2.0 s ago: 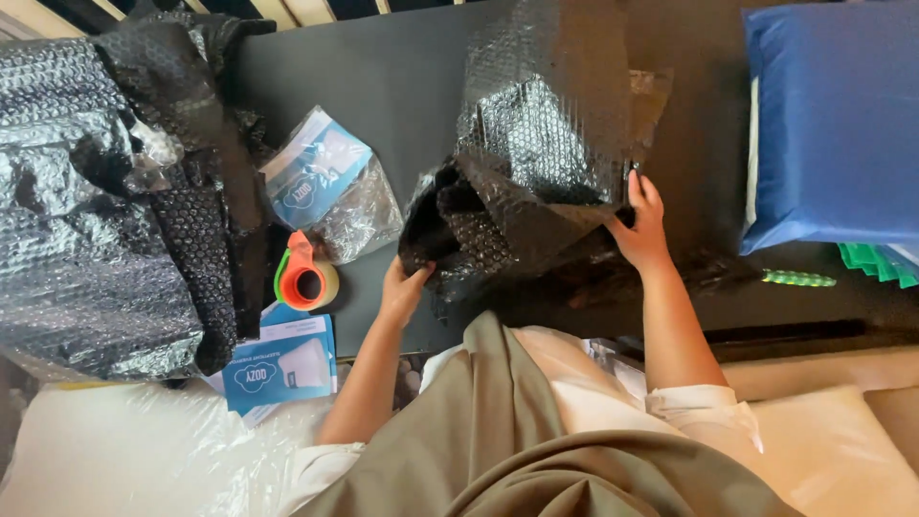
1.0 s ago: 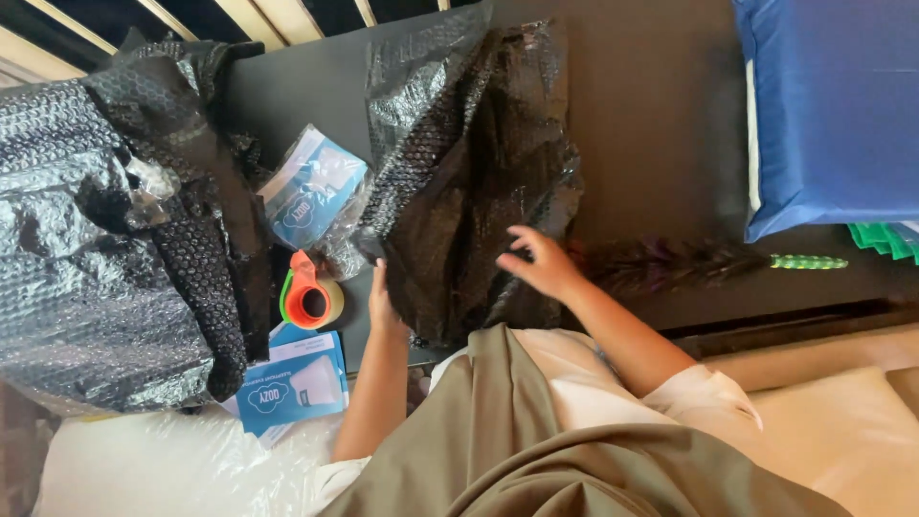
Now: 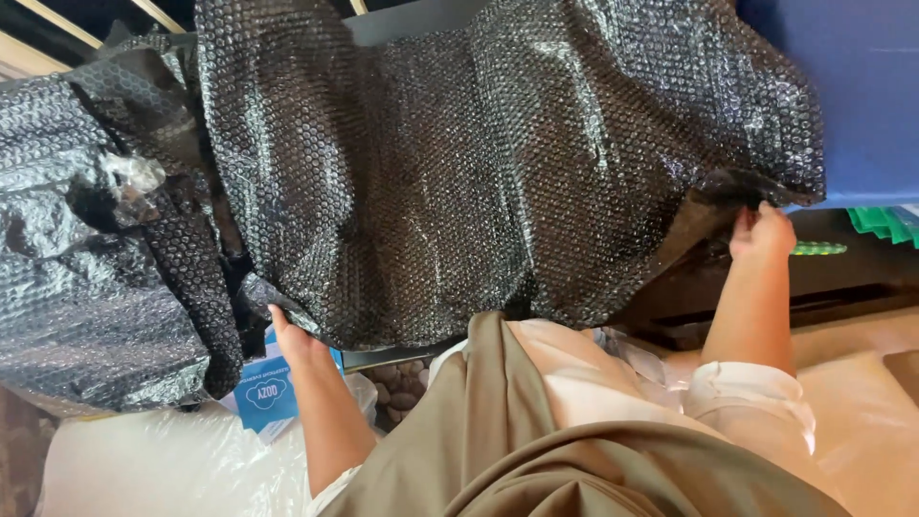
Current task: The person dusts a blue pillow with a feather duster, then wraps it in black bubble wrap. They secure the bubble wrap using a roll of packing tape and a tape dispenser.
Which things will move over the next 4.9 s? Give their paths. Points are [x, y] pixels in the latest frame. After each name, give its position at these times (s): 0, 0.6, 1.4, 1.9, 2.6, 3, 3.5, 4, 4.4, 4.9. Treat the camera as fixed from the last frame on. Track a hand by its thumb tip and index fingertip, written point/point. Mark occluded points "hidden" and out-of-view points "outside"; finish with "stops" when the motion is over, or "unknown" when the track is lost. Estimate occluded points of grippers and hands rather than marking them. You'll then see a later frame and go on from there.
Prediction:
black bubble wrap sheet: [488, 180] [463, 185] [460, 174] [509, 168] [497, 159] [477, 150] [477, 150] [477, 150] [477, 150] [693, 137]
blue pillow with carry handles: [854, 101] [854, 101] [854, 101] outside outside outside outside [861, 29] [525, 144] [473, 157]
left hand: [271, 304]/[300, 291] [439, 266]/[416, 239] [560, 227]/[538, 210] [690, 231]/[681, 196] [726, 174]/[701, 141] [663, 111]/[645, 128] [736, 144]/[669, 130] [623, 147]/[584, 131] [355, 204]/[335, 200] [341, 205]/[325, 213]
right hand: [763, 203]/[774, 202] [656, 229]/[675, 198] [829, 232]/[842, 239] [789, 179]/[851, 145] outside [770, 154]/[783, 161] unknown

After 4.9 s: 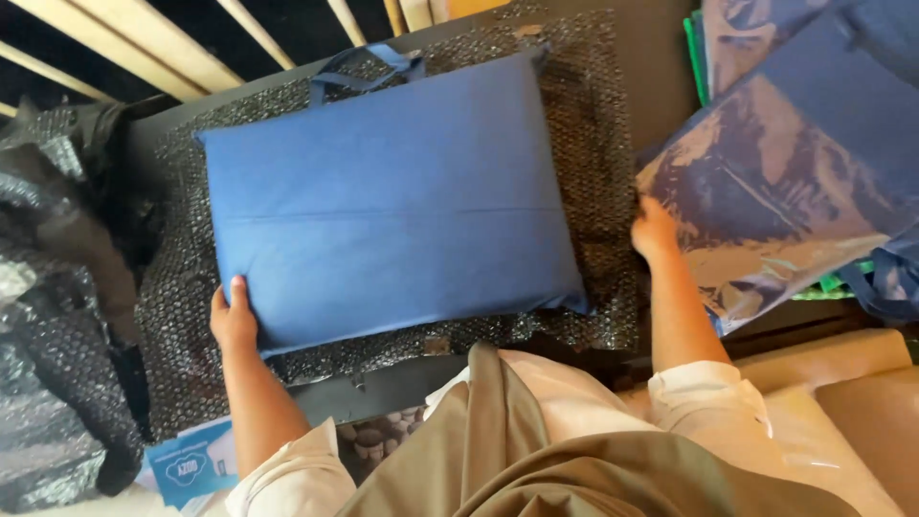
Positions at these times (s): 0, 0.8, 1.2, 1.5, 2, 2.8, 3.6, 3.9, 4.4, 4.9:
black bubble wrap sheet: [589, 187] [639, 193] [654, 180] [680, 156] [680, 156] [175, 320] [235, 312] [245, 322] [246, 329] [250, 334]
blue pillow with carry handles: [385, 208] [382, 209] [381, 209] [399, 205] [463, 200] [425, 275] stops
left hand: [238, 275]/[228, 280] [232, 282]/[221, 292] [234, 282]/[226, 294] [255, 278]/[233, 289] [308, 298]/[290, 294] [233, 388]/[225, 408] [284, 396]/[293, 398] [283, 391]/[294, 395] [298, 381]/[312, 390] [295, 381]/[312, 400]
right hand: [635, 219]/[636, 207] [829, 132]/[822, 166] unknown

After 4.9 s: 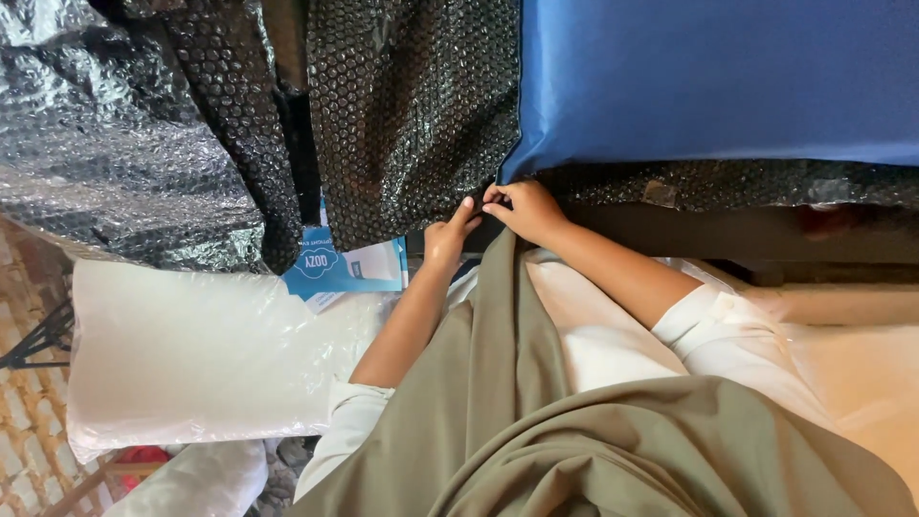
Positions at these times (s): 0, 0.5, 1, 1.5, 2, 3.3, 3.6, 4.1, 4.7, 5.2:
black bubble wrap sheet: [419, 122] [421, 126] [418, 127] [418, 137] [417, 131] [415, 140] stops
left hand: [475, 195]/[476, 221] [471, 190]/[473, 214] [475, 199]/[473, 222] [490, 206]/[479, 231] [481, 204]/[474, 226] [480, 199]/[478, 215] [481, 198]/[478, 214] [481, 201]/[469, 228] [476, 203]/[473, 223] [498, 203]/[491, 218]
right hand: [488, 207]/[485, 201] [483, 207]/[479, 203] [489, 218]/[490, 217] [507, 219]/[502, 208] [491, 209]/[490, 206] [483, 210]/[481, 210] [490, 210]/[485, 216] [496, 230]/[493, 225] [494, 210]/[494, 210] [496, 212]/[494, 216]

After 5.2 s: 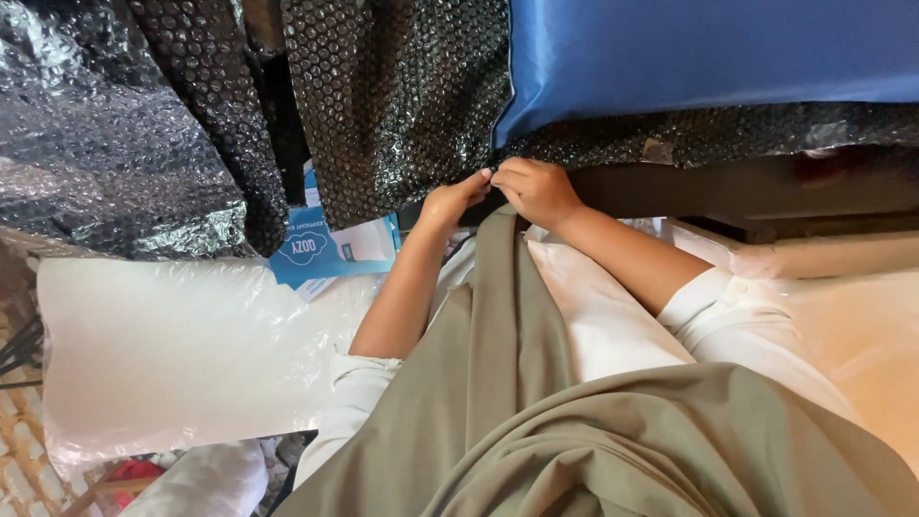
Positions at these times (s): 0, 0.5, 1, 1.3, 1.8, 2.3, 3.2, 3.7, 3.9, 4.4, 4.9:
black bubble wrap sheet: [402, 112] [396, 104] [402, 107] [401, 107] [404, 113] [396, 99] [396, 104] [392, 100] [392, 99] [391, 93] [395, 89]
left hand: [496, 168]/[488, 187] [483, 161]/[472, 183] [496, 177]/[477, 201] [497, 172]/[481, 193] [507, 164]/[495, 183] [473, 161]/[477, 188] [472, 171]/[466, 196] [469, 171]/[467, 191] [469, 169]/[467, 191] [464, 170]/[461, 190] [449, 156]/[463, 163]
right hand: [495, 178]/[494, 182] [497, 214]/[498, 209] [506, 175]/[509, 176] [507, 180]/[510, 183] [504, 183]/[509, 184] [496, 201]/[495, 199] [476, 195]/[480, 189] [485, 187]/[490, 192] [490, 183]/[496, 191] [500, 181]/[504, 190] [499, 195]/[500, 190]

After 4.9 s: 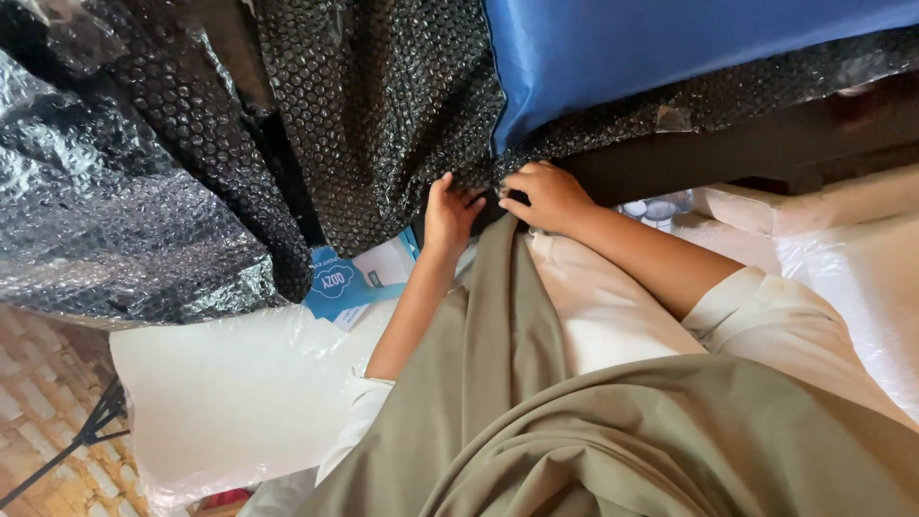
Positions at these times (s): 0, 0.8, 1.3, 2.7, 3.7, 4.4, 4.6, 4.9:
black bubble wrap sheet: [385, 118] [386, 121] [383, 118] [381, 106] outside outside outside outside
left hand: [449, 171]/[465, 174] [494, 178]/[486, 198] [490, 171]/[482, 190] [500, 172]/[468, 206] [536, 186]/[517, 168] [609, 154]/[615, 93] [610, 160]/[624, 94] [617, 160]/[635, 111]
right hand: [506, 200]/[507, 194] [512, 187]/[520, 185] [501, 179]/[505, 184] [491, 170]/[494, 184] outside outside outside outside

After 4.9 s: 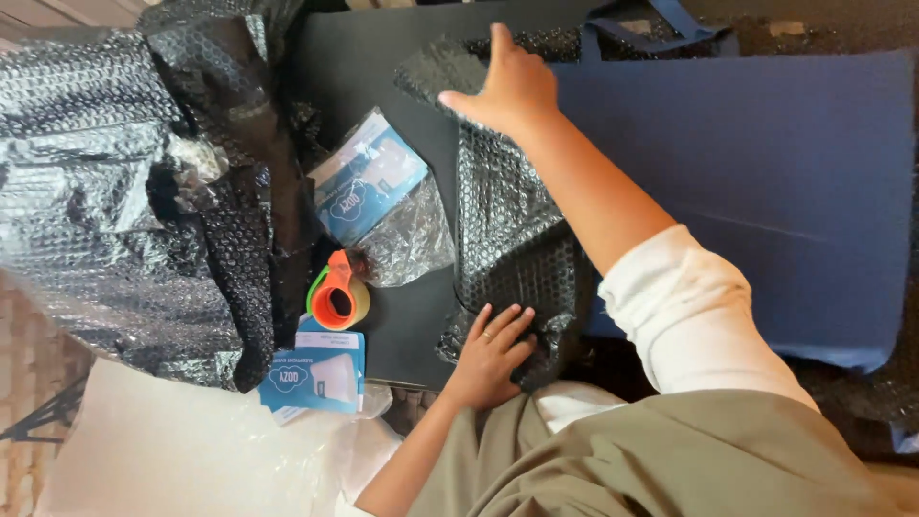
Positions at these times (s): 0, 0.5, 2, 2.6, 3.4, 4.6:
black bubble wrap sheet: [517, 215] [534, 176] [528, 121] [523, 144] [525, 147] [527, 283]
left hand: [515, 372]/[531, 344] [530, 353]/[540, 348] outside [464, 29]/[465, 16] [416, 33]/[426, 37] [436, 351]/[444, 344]
right hand: [444, 96]/[498, 24] outside [503, 288]/[501, 199] [506, 286]/[503, 203] [506, 280]/[500, 205] [574, 327]/[572, 324]

